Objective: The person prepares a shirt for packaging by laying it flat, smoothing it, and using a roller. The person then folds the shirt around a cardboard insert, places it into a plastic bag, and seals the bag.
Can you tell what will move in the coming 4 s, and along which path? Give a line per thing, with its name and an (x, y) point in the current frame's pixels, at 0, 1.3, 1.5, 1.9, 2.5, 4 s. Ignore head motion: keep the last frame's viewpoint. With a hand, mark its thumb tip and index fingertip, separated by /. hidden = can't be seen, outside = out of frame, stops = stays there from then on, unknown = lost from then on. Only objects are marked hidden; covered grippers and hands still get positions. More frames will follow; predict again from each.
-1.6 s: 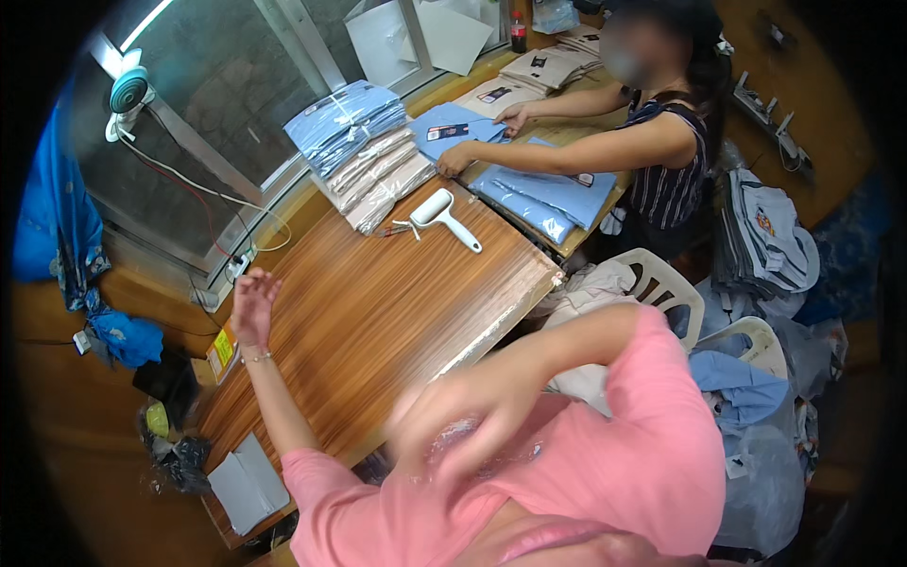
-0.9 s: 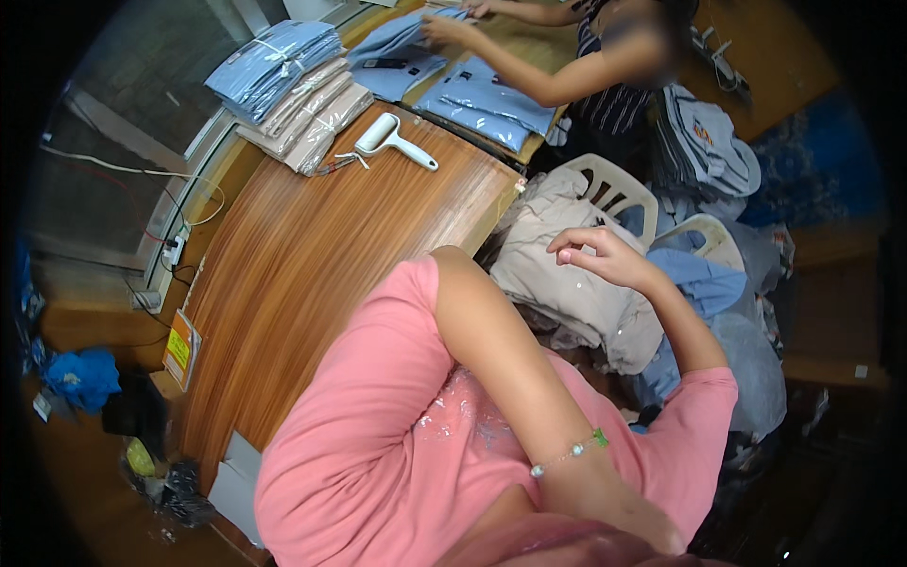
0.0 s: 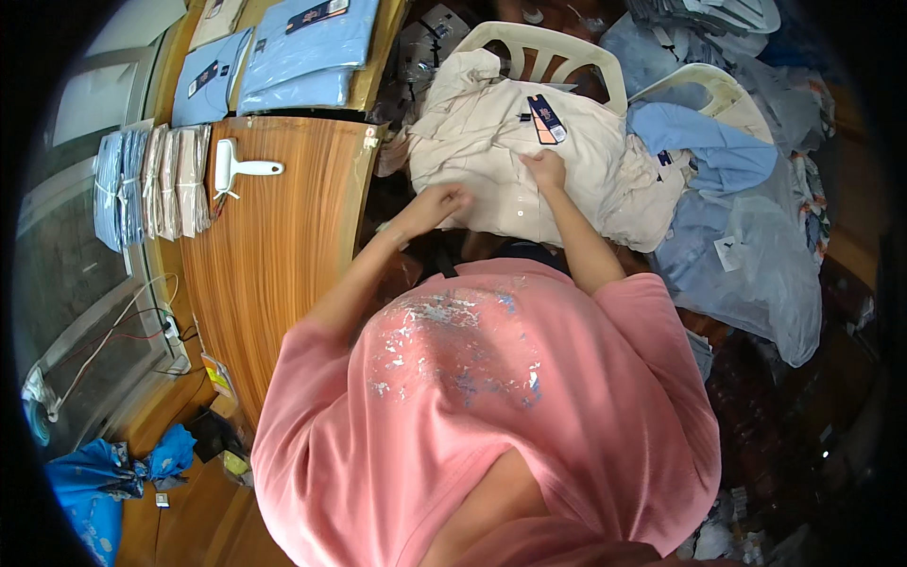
cream button-front shirt: (513, 153) (465, 292) (433, 297) (418, 300) (435, 272) (429, 145)
left hand: (469, 193)/(471, 190) (415, 186)/(415, 173) (455, 180)/(453, 170) (434, 152)/(424, 142) (433, 186)/(434, 174) (455, 207)/(456, 202)
right hand: (522, 157)/(527, 157) (583, 172)/(589, 141) (509, 175)/(514, 161) (486, 142)/(489, 133) (487, 182)/(486, 169) (493, 203)/(494, 195)

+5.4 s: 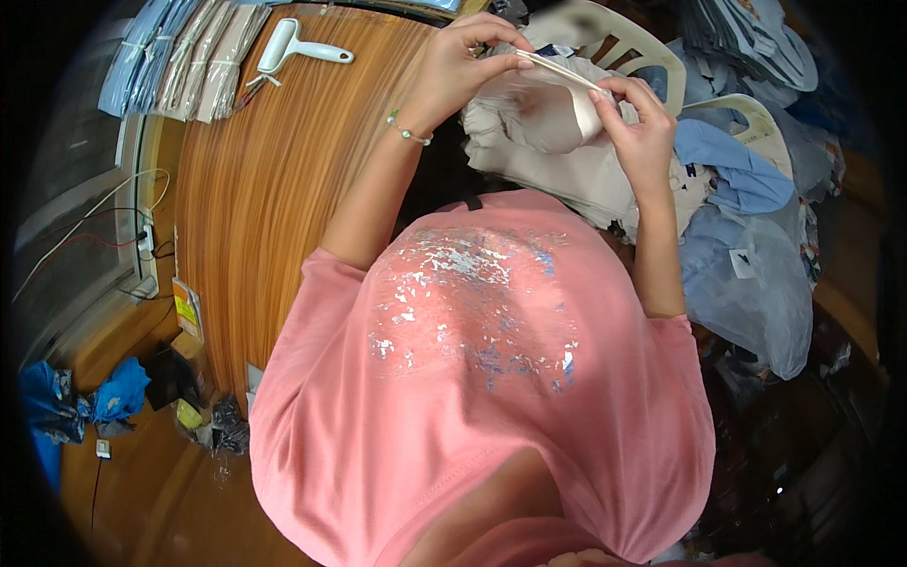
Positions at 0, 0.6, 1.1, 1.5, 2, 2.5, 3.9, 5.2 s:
cream button-front shirt: (541, 102) (549, 101) (538, 118) (532, 131) (521, 78) (506, 126) (521, 121) (552, 82)
left hand: (527, 65)/(527, 49) (514, 120)/(511, 114) (491, 191)/(491, 189) (431, 238)/(431, 237) (431, 199)/(429, 199) (456, 176)/(455, 168) (494, 91)/(498, 75) (524, 129)/(513, 121)
right hand: (598, 94)/(604, 86) (565, 136)/(569, 129) (562, 226)/(563, 226) (589, 199)/(590, 200) (527, 109)/(530, 110) (507, 137)/(507, 140) (571, 117)/(578, 112) (573, 104)/(576, 93)

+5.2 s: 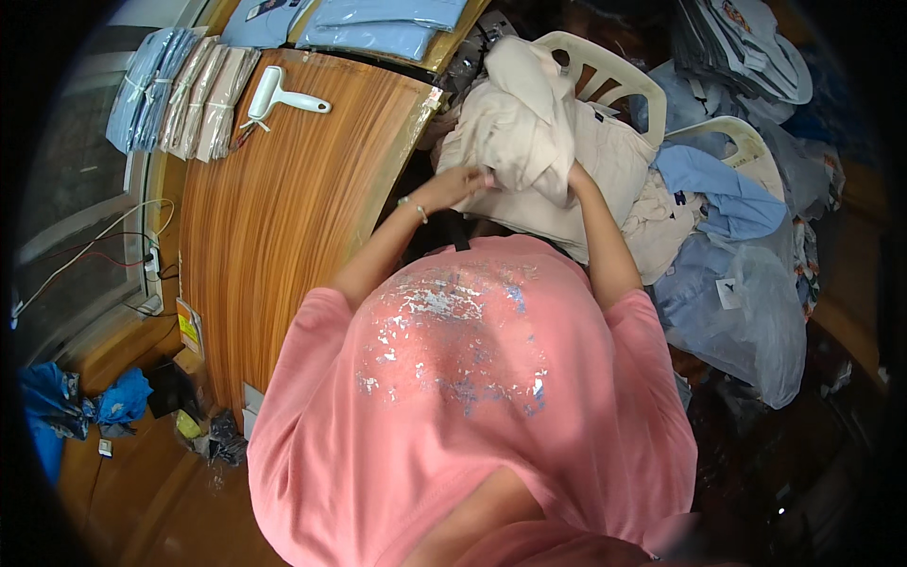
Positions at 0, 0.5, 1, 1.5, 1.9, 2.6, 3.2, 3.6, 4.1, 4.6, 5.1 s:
cream button-front shirt: (527, 120) (548, 128) (534, 168) (538, 157) (494, 196) (176, 330) (263, 281) (266, 288) (181, 291) (264, 292) (287, 290)
left hand: (493, 172)/(485, 164) (436, 120)/(447, 112) (406, 191)/(418, 189) (439, 186)/(448, 187) (306, 235)/(330, 209) (136, 420)/(133, 407) (292, 382)/(297, 380) (289, 393)/(293, 390) (169, 415)/(169, 407) (293, 396)/(298, 392) (240, 310)/(242, 308)
right hand: (551, 140)/(556, 129) (662, 117)/(666, 105) (626, 211)/(631, 212) (643, 188)/(628, 186) (720, 109)/(697, 92) (98, 121)/(102, 97) (329, 161)/(322, 133) (344, 175)/(322, 150) (125, 131)/(121, 98) (351, 166)/(343, 160) (277, 187)/(268, 180)

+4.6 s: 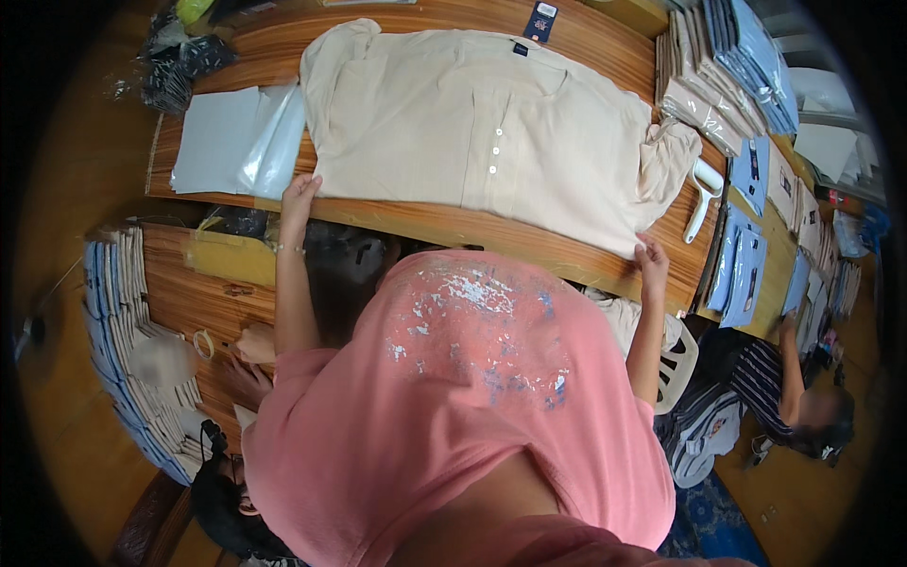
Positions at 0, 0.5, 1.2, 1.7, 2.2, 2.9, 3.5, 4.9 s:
cream button-front shirt: (496, 130) (493, 156) (492, 155) (494, 144) (501, 159) (509, 179) (507, 187) (507, 193)
small metal thread snips: hidden hidden (665, 131) (670, 139) (545, 131) (556, 125) (544, 131) (550, 138)
left hand: (316, 174)/(319, 176) (448, 78)/(443, 77) (437, 74)/(437, 73) (465, 71)/(470, 77) (489, 104)/(494, 113) (526, 114)/(527, 124) stops
right hand: (638, 245)/(640, 233) (629, 171)/(632, 156) (660, 132)/(669, 130) (670, 125)/(673, 123) (523, 126)/(520, 137) (538, 129)/(554, 117) (539, 132)/(536, 115) (536, 144)/(536, 129)

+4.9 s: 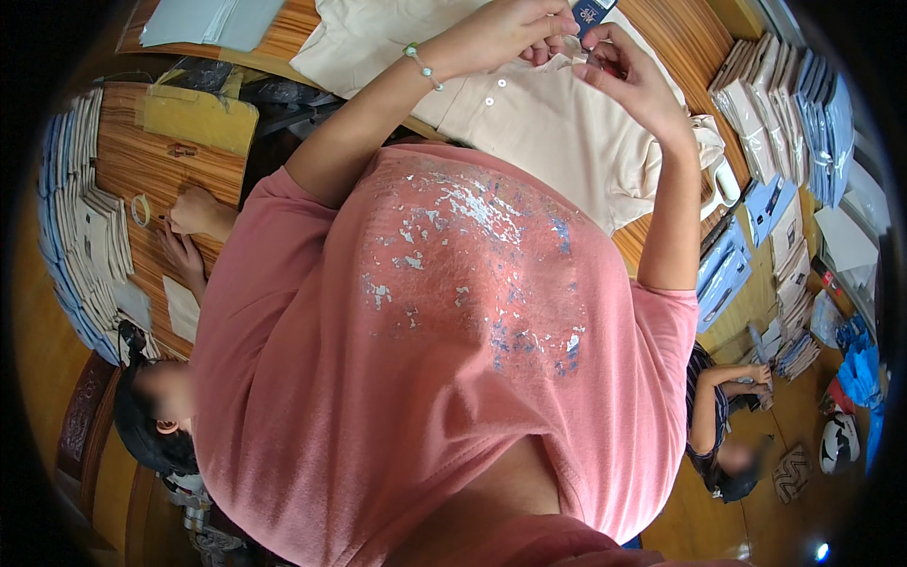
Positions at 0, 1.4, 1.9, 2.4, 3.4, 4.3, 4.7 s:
cream button-front shirt: (517, 99) (519, 103) (520, 103) (521, 101) (514, 76) stops
left hand: (576, 26)/(570, 41) (571, 36)/(567, 46) (569, 39)/(559, 48) (570, 37)/(561, 47) (431, 89)/(437, 74) (550, 40)/(554, 37) (549, 30)/(546, 38)
right hand: (576, 62)/(582, 47) (577, 67)/(591, 48) (577, 70)/(592, 50) (579, 68)/(592, 46) (556, 58)/(557, 59) (563, 53)/(553, 56) (561, 51)/(556, 54)

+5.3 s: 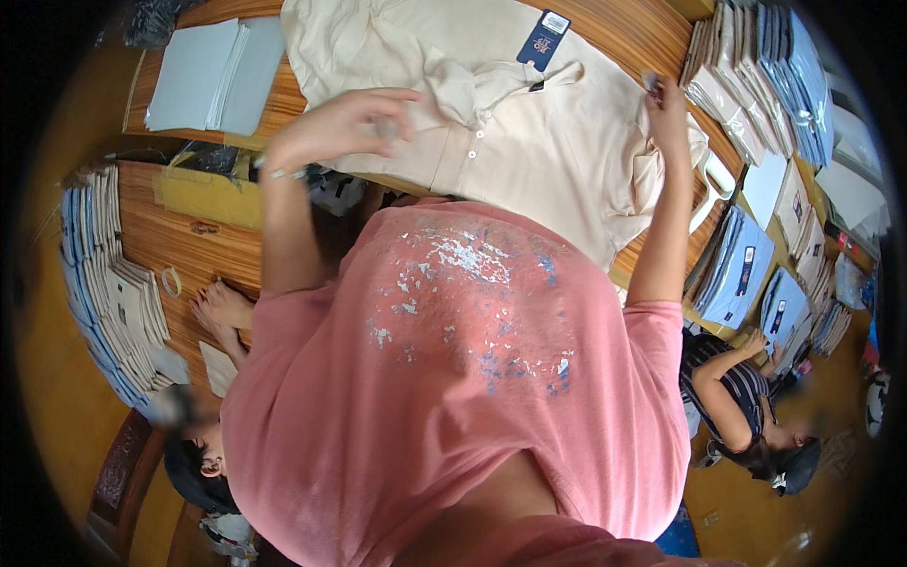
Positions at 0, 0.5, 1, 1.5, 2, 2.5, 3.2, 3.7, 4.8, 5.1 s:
cream button-front shirt: (489, 113) (483, 119) (481, 111) (483, 121) outside (499, 32) (468, 102) (467, 112) stops
small metal thread snips: (656, 91) (716, 157) (684, 192) (678, 202) stops
left hand: (395, 142)/(406, 124) (431, 94)/(445, 74) (324, 35)/(308, 31) (298, 109)/(297, 109) unknown
right hand: (643, 91)/(650, 77) (708, 147)/(719, 145) (686, 191)/(699, 193) (629, 236)/(631, 241) (815, 112)/(829, 111) (682, 149)/(696, 138) (506, 66)/(503, 55) (494, 64)/(498, 59) stops

